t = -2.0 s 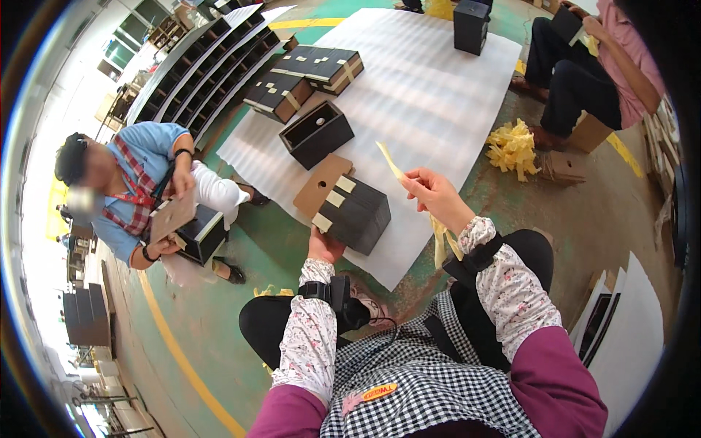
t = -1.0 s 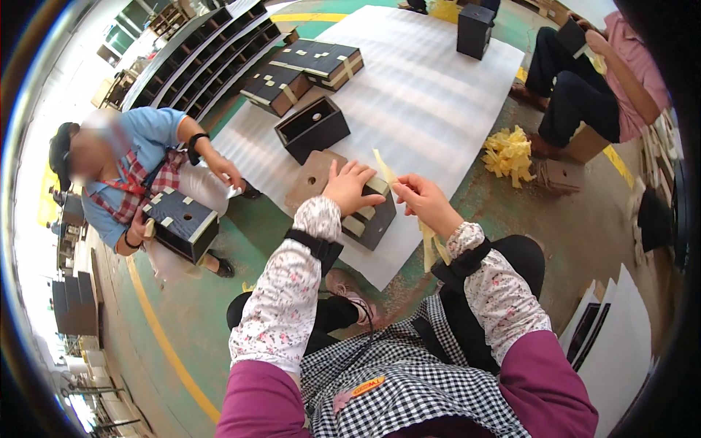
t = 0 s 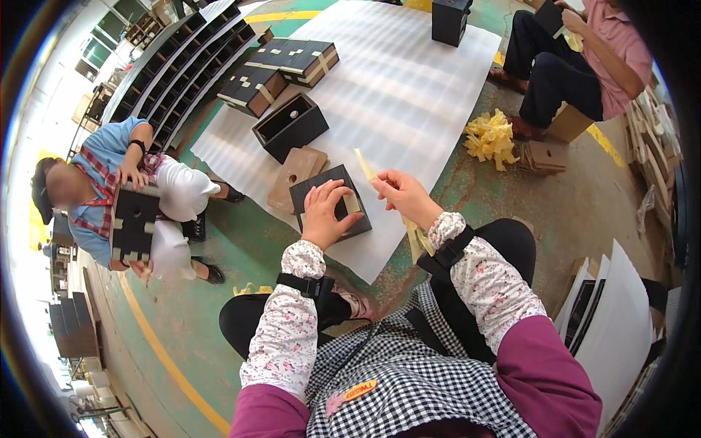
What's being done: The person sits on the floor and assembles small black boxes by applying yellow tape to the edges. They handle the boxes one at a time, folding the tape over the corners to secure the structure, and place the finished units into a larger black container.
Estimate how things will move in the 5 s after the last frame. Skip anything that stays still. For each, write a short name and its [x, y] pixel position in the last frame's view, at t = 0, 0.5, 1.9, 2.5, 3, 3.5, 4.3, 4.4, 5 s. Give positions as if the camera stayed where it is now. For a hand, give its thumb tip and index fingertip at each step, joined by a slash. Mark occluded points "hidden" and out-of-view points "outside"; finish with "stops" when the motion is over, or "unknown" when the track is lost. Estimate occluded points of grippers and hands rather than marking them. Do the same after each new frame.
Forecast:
bunch of yellow tape strips: [386, 192] [380, 192] [395, 198] [342, 165] [331, 205] [371, 203] [393, 208] [387, 199] [352, 197]
left hand: [360, 215]/[349, 193] [354, 219]/[341, 188] [346, 218]/[333, 199] [337, 231]/[311, 190] [340, 227]/[308, 192] [341, 223]/[310, 188] [343, 225]/[322, 200] [342, 225]/[325, 207] [342, 225]/[322, 208]
right hand: [377, 182]/[374, 185] [373, 187]/[370, 183] [388, 179]/[383, 184] [349, 172]/[356, 165] [352, 218]/[352, 214] [369, 194]/[365, 201] [394, 192]/[394, 198] [386, 181]/[388, 187] [352, 191]/[353, 192]

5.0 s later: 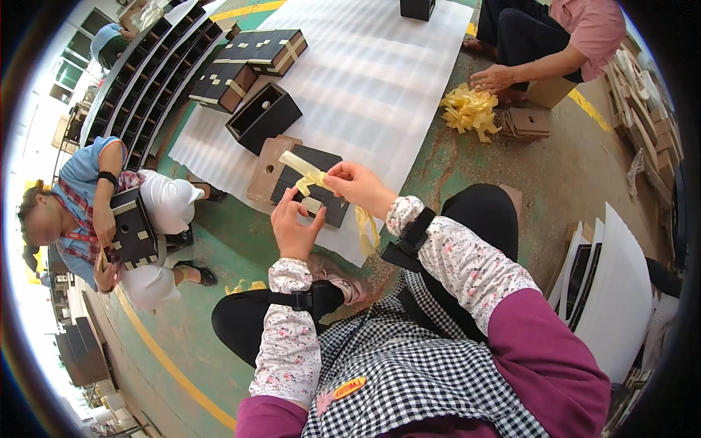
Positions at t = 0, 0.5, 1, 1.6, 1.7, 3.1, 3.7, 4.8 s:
small black box with round hole: [313, 186] [316, 176] [312, 184] [317, 181] [318, 182] [312, 189] [312, 189] [330, 167]
bunch of yellow tape strips: [329, 184] [300, 198] [305, 169] [331, 226] [341, 237] [224, 334] hidden hidden
left hand: [322, 213]/[301, 198] [319, 222]/[286, 193] [321, 217]/[289, 190] [322, 218]/[291, 191] [321, 217]/[291, 191] [207, 335]/[203, 332] [214, 329]/[212, 326] [288, 148]/[303, 142]
right hand: [327, 178]/[329, 179] [314, 209]/[312, 205] [319, 187]/[321, 184] [357, 236]/[358, 232] [363, 240]/[365, 236] [340, 201]/[332, 205] [336, 155]/[335, 141] [366, 135]/[347, 145]

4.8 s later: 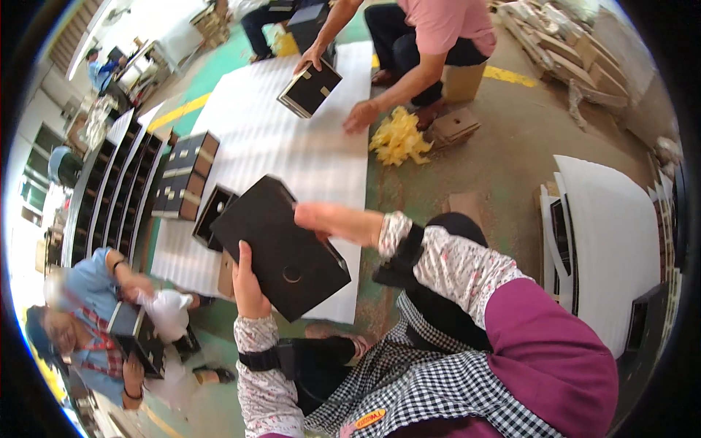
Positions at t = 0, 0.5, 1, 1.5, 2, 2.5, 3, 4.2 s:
small black box with round hole: [280, 247] [405, 199] [643, 243] [641, 326] [637, 331] [636, 330] [638, 336] hidden
left hand: [244, 243]/[256, 233] [303, 179]/[322, 176] [268, 183]/[274, 171] [284, 174]/[299, 170] [302, 189]/[312, 190] [283, 211]/[289, 209] [294, 223]/[301, 215] [312, 262]/[324, 253]
right hand: [296, 212]/[289, 224] [430, 202]/[407, 202] [626, 243]/[624, 233] [641, 304]/[640, 303] [639, 310]/[637, 309] [639, 310]/[636, 310] [631, 303]/[630, 301] [542, 143]/[529, 131]

